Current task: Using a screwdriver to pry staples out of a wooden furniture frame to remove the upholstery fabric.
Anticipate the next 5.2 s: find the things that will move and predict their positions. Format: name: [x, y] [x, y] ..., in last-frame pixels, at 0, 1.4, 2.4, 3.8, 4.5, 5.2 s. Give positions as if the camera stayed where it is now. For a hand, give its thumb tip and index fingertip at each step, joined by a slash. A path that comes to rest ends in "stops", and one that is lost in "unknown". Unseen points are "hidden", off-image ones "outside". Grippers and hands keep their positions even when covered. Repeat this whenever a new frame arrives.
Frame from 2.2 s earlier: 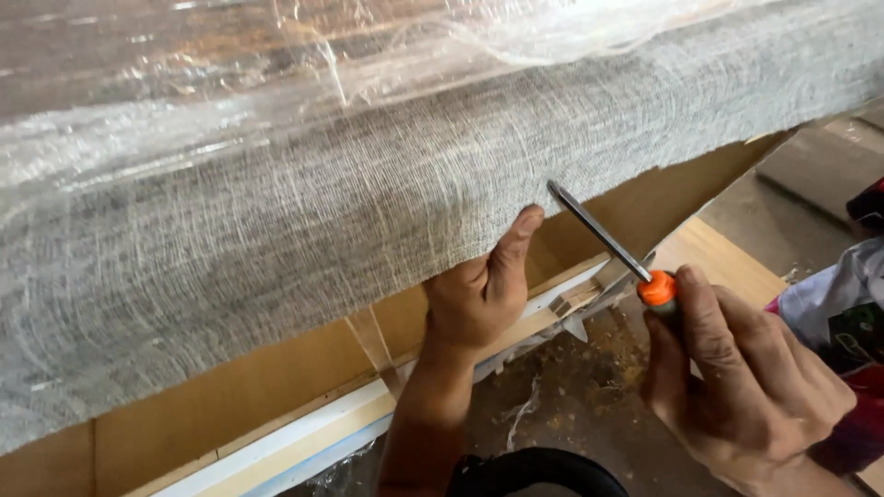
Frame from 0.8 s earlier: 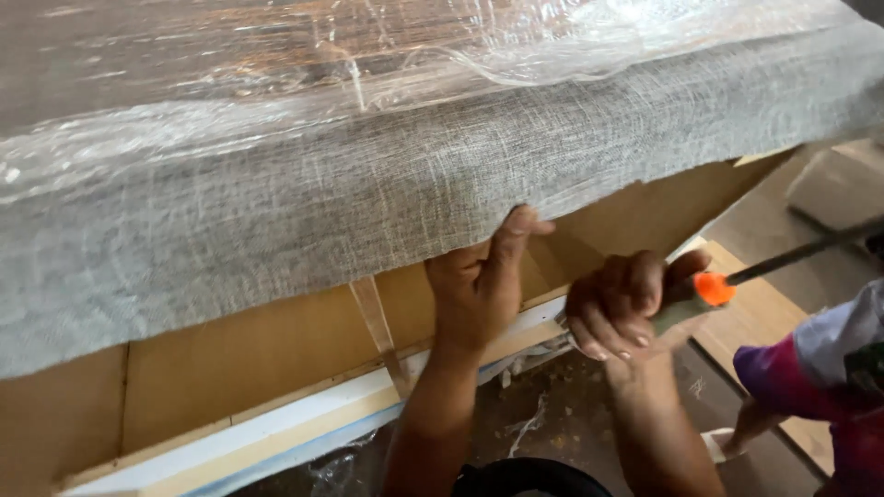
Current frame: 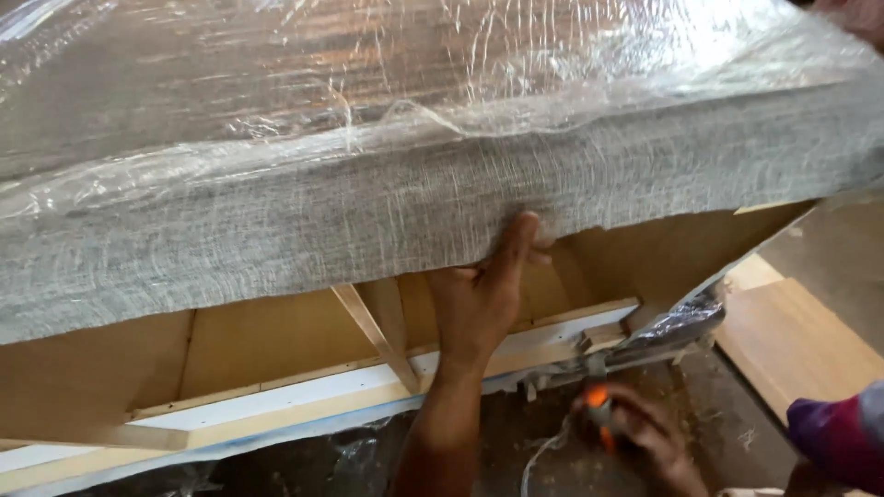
orange and grey handled screwdriver: [597, 398] [625, 306] [607, 296] [584, 280] [580, 282] [573, 288]
left hand: [530, 225]/[536, 225] [522, 239]/[531, 228] [519, 238]/[531, 234] [520, 239]/[532, 238] [516, 241]/[533, 233] [524, 237]/[533, 239]
right hand: [622, 416]/[587, 398] [635, 315]/[643, 300] [602, 326]/[631, 292] [575, 295]/[603, 268] [572, 299]/[599, 269] [583, 311]/[550, 292]

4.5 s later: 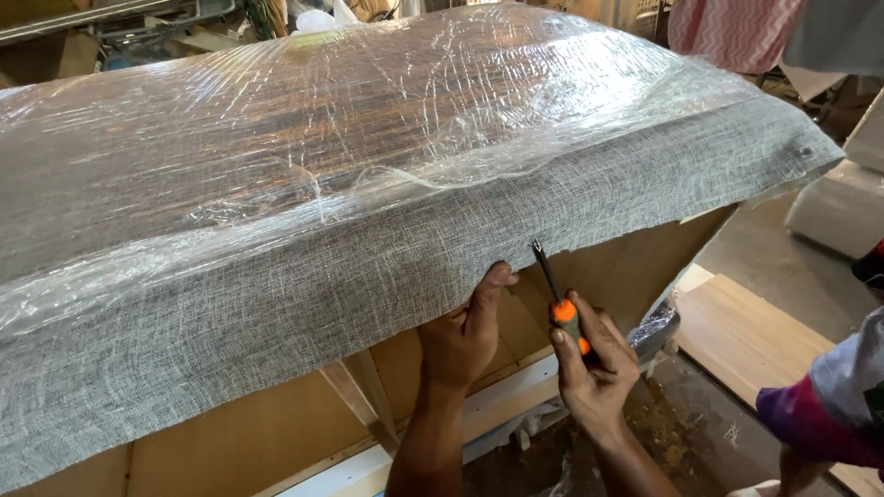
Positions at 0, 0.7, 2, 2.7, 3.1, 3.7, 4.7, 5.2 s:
orange and grey handled screwdriver: [562, 312] [558, 319] [685, 335] [656, 292] [665, 295] [666, 296] [626, 297] [612, 296]
left hand: [497, 283]/[509, 272] [504, 278]/[511, 278] [600, 237]/[609, 253] [594, 237]/[602, 233] [593, 241]/[599, 231] [589, 249]/[593, 237] [597, 243]/[597, 230] [590, 232]/[598, 218]
right hand: [559, 330]/[577, 296] [574, 340]/[535, 327] [689, 361]/[682, 331] [659, 316]/[675, 279] [663, 318]/[694, 288] [670, 322]/[691, 286] [636, 315]/[626, 287] [607, 328]/[604, 293]

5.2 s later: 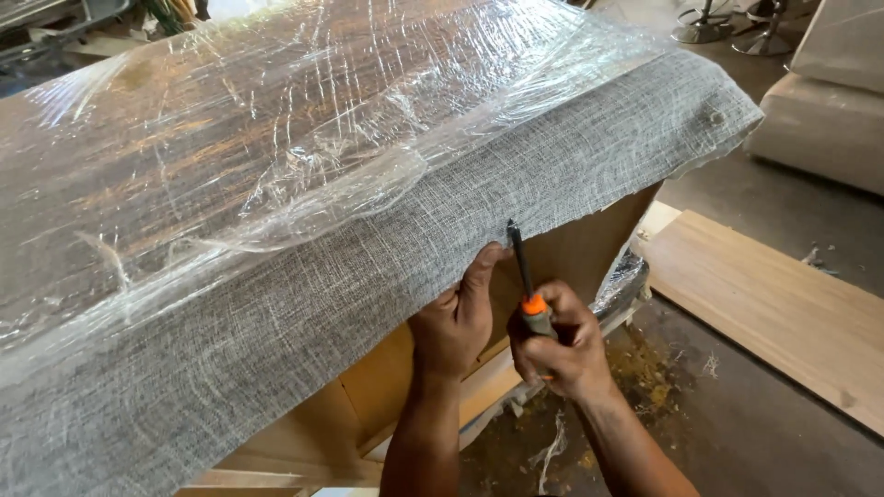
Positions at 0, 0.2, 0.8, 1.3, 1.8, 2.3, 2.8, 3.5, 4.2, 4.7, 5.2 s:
orange and grey handled screwdriver: [533, 305] [542, 295] [584, 324] [595, 291] [617, 293] [570, 281] [601, 285] [560, 280] stops
left hand: [492, 244]/[498, 226] [487, 244]/[494, 229] [521, 228]/[523, 225] [516, 241]/[527, 233] [525, 243]/[532, 237] [520, 249]/[522, 235] [521, 245]/[526, 235] [513, 243]/[519, 232] [519, 234]/[522, 223] [517, 228]/[522, 212] [517, 239]/[517, 227]
right hand: [530, 344]/[527, 301] [551, 311]/[536, 291] [605, 337]/[577, 322] [599, 321]/[619, 282] [618, 303]/[634, 284] [567, 300]/[590, 272] [603, 313]/[618, 273] [554, 299]/[569, 265] stops

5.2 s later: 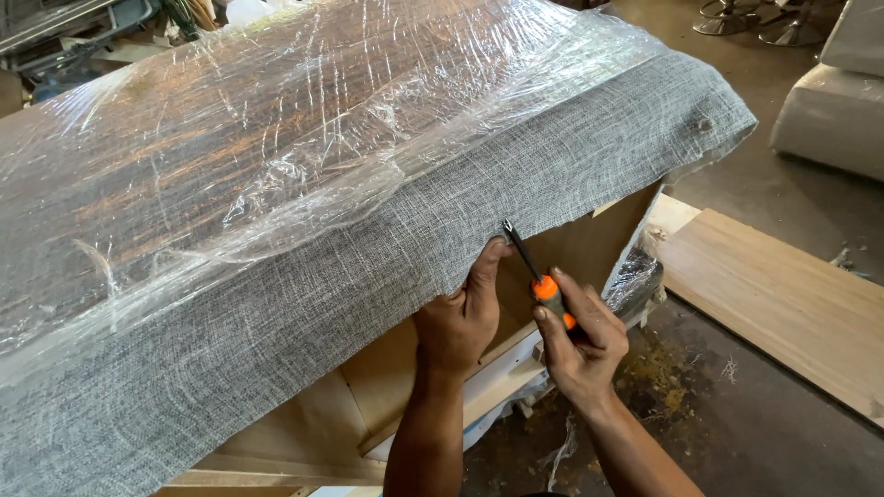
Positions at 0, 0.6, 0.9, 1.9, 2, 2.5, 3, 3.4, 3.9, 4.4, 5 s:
orange and grey handled screwdriver: [544, 287] [543, 288] [547, 291] [598, 298] [603, 299] [552, 297] [559, 287] [563, 289] [555, 288] [553, 285] [593, 379]
left hand: [500, 248]/[502, 236] [499, 248]/[508, 243] [499, 249]/[508, 242] [506, 246]/[514, 238] [508, 245]/[518, 242] [510, 247]/[496, 221] [505, 252]/[510, 242] [508, 255]/[510, 239] [506, 254]/[509, 240] [510, 247]/[520, 244] [521, 249]/[538, 257]
right hand: [543, 309]/[556, 274] [553, 310]/[540, 289] [560, 291]/[527, 316] [601, 322]/[619, 289] [615, 317]/[621, 289] [561, 319]/[545, 284] [556, 307]/[570, 273] [559, 310]/[575, 275] [553, 309]/[559, 275] [566, 306]/[548, 282] [617, 386]/[580, 396]

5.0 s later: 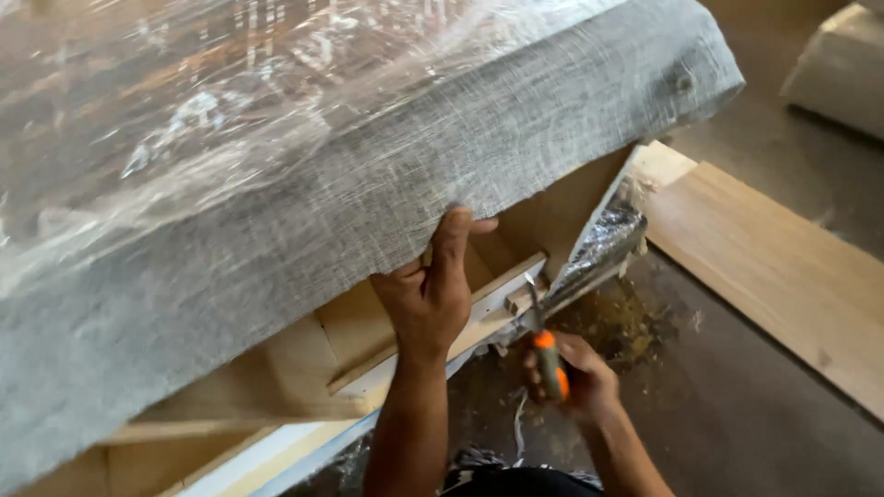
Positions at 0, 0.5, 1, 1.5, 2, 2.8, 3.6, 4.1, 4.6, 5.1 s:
orange and grey handled screwdriver: [544, 341] [582, 346] [557, 257] [560, 260] [572, 267] [573, 264] [568, 260] [575, 260] [586, 272] [578, 263]
left hand: [461, 220]/[483, 227] [487, 200]/[506, 201] [495, 191]/[492, 169] [491, 197]/[488, 174] [499, 205]/[491, 176] [488, 204]/[493, 181] [492, 203]/[491, 180] [494, 211]/[492, 189] [513, 216]/[487, 185] [494, 221]/[493, 197]
right hand: [565, 349]/[531, 356] [588, 380]/[577, 346] [558, 291]/[574, 244] [565, 290]/[582, 250] [573, 294]/[592, 262] [574, 295]/[595, 257] [572, 288]/[590, 248] [584, 280]/[592, 250] [594, 282]/[604, 254] [586, 287]/[597, 248]

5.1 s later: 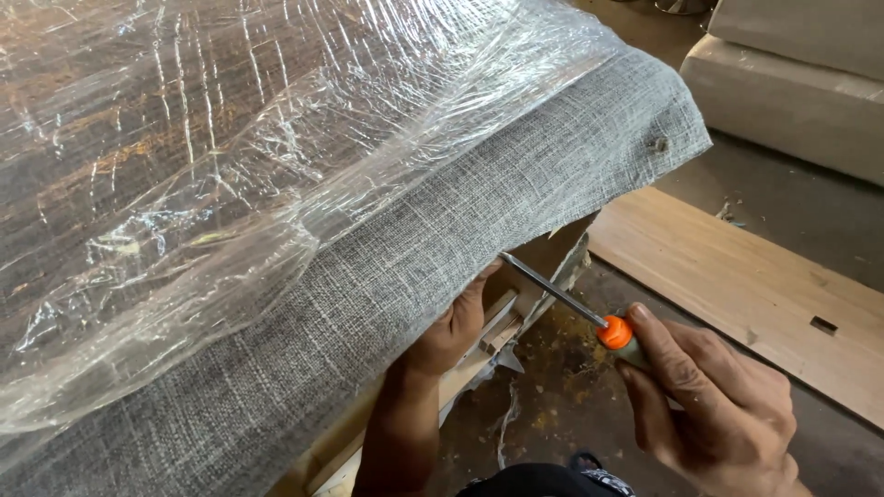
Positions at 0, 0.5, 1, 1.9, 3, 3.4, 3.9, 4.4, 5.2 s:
orange and grey handled screwdriver: [615, 331] [619, 330] [552, 300] [528, 287] [528, 316] [541, 316] [590, 311] [598, 312] [625, 317]
left hand: [494, 285]/[493, 261] [499, 264]/[481, 246] [497, 278]/[490, 248] [487, 269]/[479, 232] [489, 269]/[509, 251] [495, 268]/[500, 250] [514, 264]/[512, 240] [508, 260]/[508, 237] [514, 273]/[513, 244]
right hand: [625, 356]/[637, 316] [633, 337]/[634, 313] [556, 319]/[569, 283] [532, 303]/[531, 268] [563, 324]/[499, 334] [568, 329]/[520, 338] [595, 344]/[615, 299] [604, 342]/[627, 301] [632, 345]/[646, 301]

